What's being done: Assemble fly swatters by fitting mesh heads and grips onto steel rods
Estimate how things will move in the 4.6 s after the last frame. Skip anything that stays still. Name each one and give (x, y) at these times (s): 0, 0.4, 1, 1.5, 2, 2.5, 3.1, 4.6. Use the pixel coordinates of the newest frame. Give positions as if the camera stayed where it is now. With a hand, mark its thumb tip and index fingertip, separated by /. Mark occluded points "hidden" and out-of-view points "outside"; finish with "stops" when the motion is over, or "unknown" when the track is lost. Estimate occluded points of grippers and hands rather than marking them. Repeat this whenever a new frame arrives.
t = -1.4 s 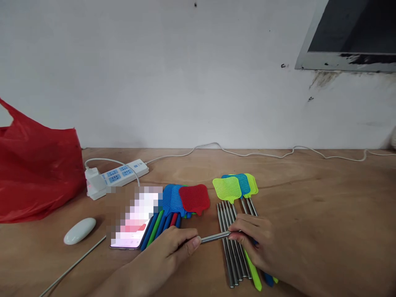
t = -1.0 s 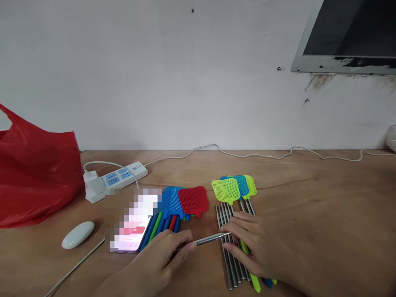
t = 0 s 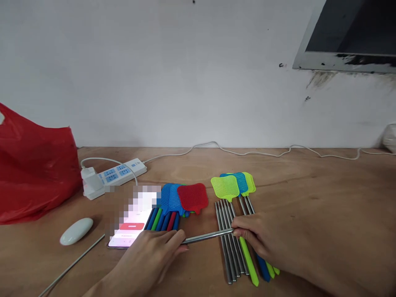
steel rod: (207, 236) (208, 240) (206, 233) (208, 238) (204, 238) (200, 225) (203, 245) (217, 239)
left hand: (189, 244)/(174, 261) (187, 247)/(176, 263) (179, 243)/(170, 262) (183, 246)/(175, 259) (191, 248)/(186, 258) (195, 232)/(194, 236) (206, 245)/(197, 258) (206, 264)/(225, 238)
right hand: (234, 228)/(247, 243) (242, 232)/(238, 244) (244, 227)/(237, 226) (241, 231)/(237, 240) (226, 229)/(225, 234) (241, 194)/(233, 206) (233, 205)/(232, 217) (236, 216)/(243, 223)

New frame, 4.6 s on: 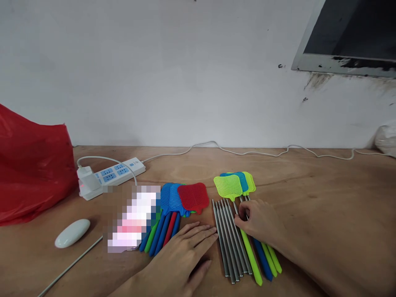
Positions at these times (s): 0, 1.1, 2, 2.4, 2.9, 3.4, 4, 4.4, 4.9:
steel rod: (220, 238) (225, 244) stops
lime green mesh head: (228, 186) (223, 169) (200, 205) (204, 209) (204, 212) (204, 207) (203, 216) (208, 214) (192, 196)
steel rod: (236, 210) (244, 198) (244, 233) (252, 241) (249, 238) (254, 244) (255, 215) (252, 221) (263, 209)
lime green grip: (251, 257) (270, 235) (284, 260) (295, 271) (299, 279) (296, 276) (292, 264) (285, 265) (281, 263)
left hand: (208, 263)/(227, 237) (209, 267)/(227, 243) (193, 207)/(190, 193) (198, 212)/(194, 197) (199, 211)/(193, 197) (194, 210)/(193, 193) (196, 208)/(192, 217) (195, 209)/(194, 193) (189, 203)/(191, 200)
right hand: (237, 215)/(244, 222) (241, 191)/(237, 202) (229, 221)/(227, 237) (228, 230)/(240, 248) (225, 230)/(247, 245) (231, 226)/(247, 251) (242, 194)/(239, 210) (240, 203)/(227, 218) (255, 189)/(247, 202)

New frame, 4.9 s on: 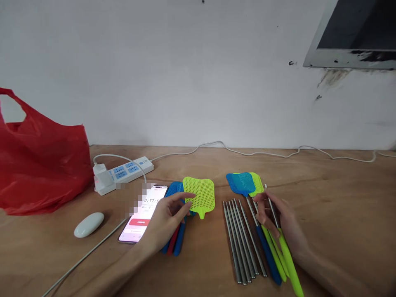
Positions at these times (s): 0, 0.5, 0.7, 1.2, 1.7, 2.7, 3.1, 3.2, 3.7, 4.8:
lime green mesh head: (199, 195) (202, 200) (209, 201) stops
steel rod: (272, 210) (272, 209) (271, 206) (242, 212) (244, 216) (233, 233) (233, 233) (233, 233) (229, 236) (233, 237)
lime green grip: (291, 266) (291, 264) (280, 258) (208, 230) (217, 238) (215, 243) (205, 243) (205, 242) (216, 241) (221, 239)
left hand: (196, 202)/(198, 198) (190, 202)/(192, 197) (196, 210)/(200, 211) (210, 237)/(212, 232) (217, 248)/(216, 250) (219, 241)/(211, 266) (220, 243)/(208, 256) (219, 244)/(210, 253) (218, 245)/(209, 257) (223, 243)/(213, 255)
right hand: (263, 190)/(254, 203) (263, 189)/(265, 209) (262, 189)/(263, 205) (243, 213)/(237, 210) (244, 214)/(240, 215) (234, 228)/(234, 231) (233, 231)/(233, 232) (232, 234)/(227, 232) (239, 228)/(230, 233) (239, 232)/(236, 243)

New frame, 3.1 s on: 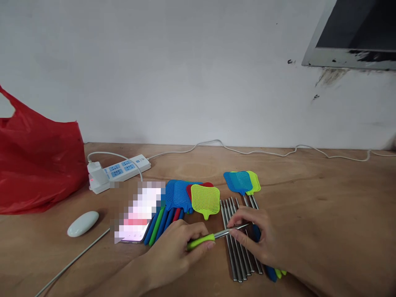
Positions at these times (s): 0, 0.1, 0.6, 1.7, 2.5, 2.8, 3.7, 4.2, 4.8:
steel rod: (229, 231) (229, 231) (225, 234) (229, 235) (235, 201) (235, 205) (224, 220) (213, 211) (219, 221)
lime green grip: (200, 241) (201, 240) (211, 239) (218, 237) (187, 215) (182, 213) (170, 220) (174, 209) (174, 209)
left hand: (215, 241)/(204, 254) (214, 242)/(206, 251) (214, 243)/(205, 255) (218, 240)/(209, 253) (193, 217)/(185, 227) (186, 212)/(187, 204) (189, 214)/(191, 203) (191, 222)/(192, 227) (194, 229)/(196, 235)
right hand: (229, 229)/(229, 230) (228, 232)/(223, 230) (235, 226)/(226, 230) (234, 230)/(232, 241) (241, 210)/(237, 213) (240, 211)/(235, 214) (233, 223)/(225, 218) (238, 209)/(235, 211) (236, 213)/(245, 233)

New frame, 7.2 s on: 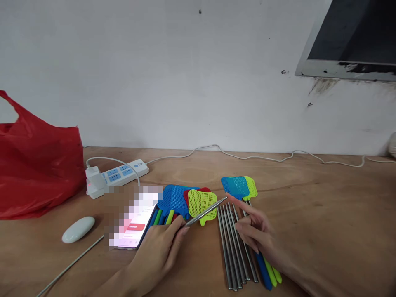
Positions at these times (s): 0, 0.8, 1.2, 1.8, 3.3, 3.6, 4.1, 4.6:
steel rod: (204, 214) (249, 240) (253, 236) (250, 245) (246, 243) stops
blue mesh head: (235, 187) (235, 187) (235, 187) (235, 187) (219, 176) (211, 190) (200, 215) (198, 220)
steel rod: hidden hidden hidden hidden (246, 209) (250, 226) (251, 251) (246, 249)
blue grip: (264, 270) (264, 270) (264, 270) (264, 270) (286, 252) (299, 268) (294, 282) (293, 292)
left hand: (184, 228)/(184, 239) (194, 246)/(192, 253) (194, 242)/(191, 254) (194, 242)/(191, 254) (192, 237)/(191, 246) (185, 223)/(188, 219) (187, 217)/(188, 204) (189, 219)/(188, 204)
right hand: (234, 221)/(225, 198) (249, 194)/(247, 205) (241, 195)/(240, 196) (237, 209)/(234, 206) (242, 204)/(238, 203) (238, 213)/(232, 219) (228, 232)/(230, 254) (221, 239)/(240, 257)

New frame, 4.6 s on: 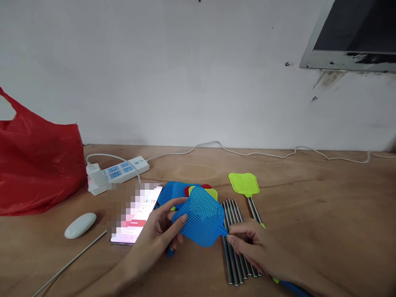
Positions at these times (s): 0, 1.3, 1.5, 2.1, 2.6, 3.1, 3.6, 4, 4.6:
blue mesh head: (199, 216) (203, 204) (189, 198) (193, 199) stops
steel rod: (247, 245) (258, 227) (265, 216) (259, 208) (243, 210) (242, 216) (260, 202) (249, 216) (243, 226)
blue grip: (296, 289) (286, 273) (290, 267) (249, 255) (204, 223) (202, 235) (192, 232) (177, 231) (177, 230)
left hand: (190, 215)/(188, 200) (190, 215)/(195, 211) (184, 207)/(188, 200) (186, 215)/(190, 211) (196, 231)/(199, 227) (199, 242)/(203, 239) (192, 233)/(199, 222) (180, 229)/(186, 224) (186, 224)/(181, 230)
right hand: (223, 235)/(241, 253) (237, 203)/(225, 210) (247, 196)/(237, 210) (252, 190)/(249, 208) (241, 202)/(232, 210) (239, 217)/(234, 222) (264, 187)/(262, 194) (250, 194)/(248, 205) (249, 193)/(244, 204)

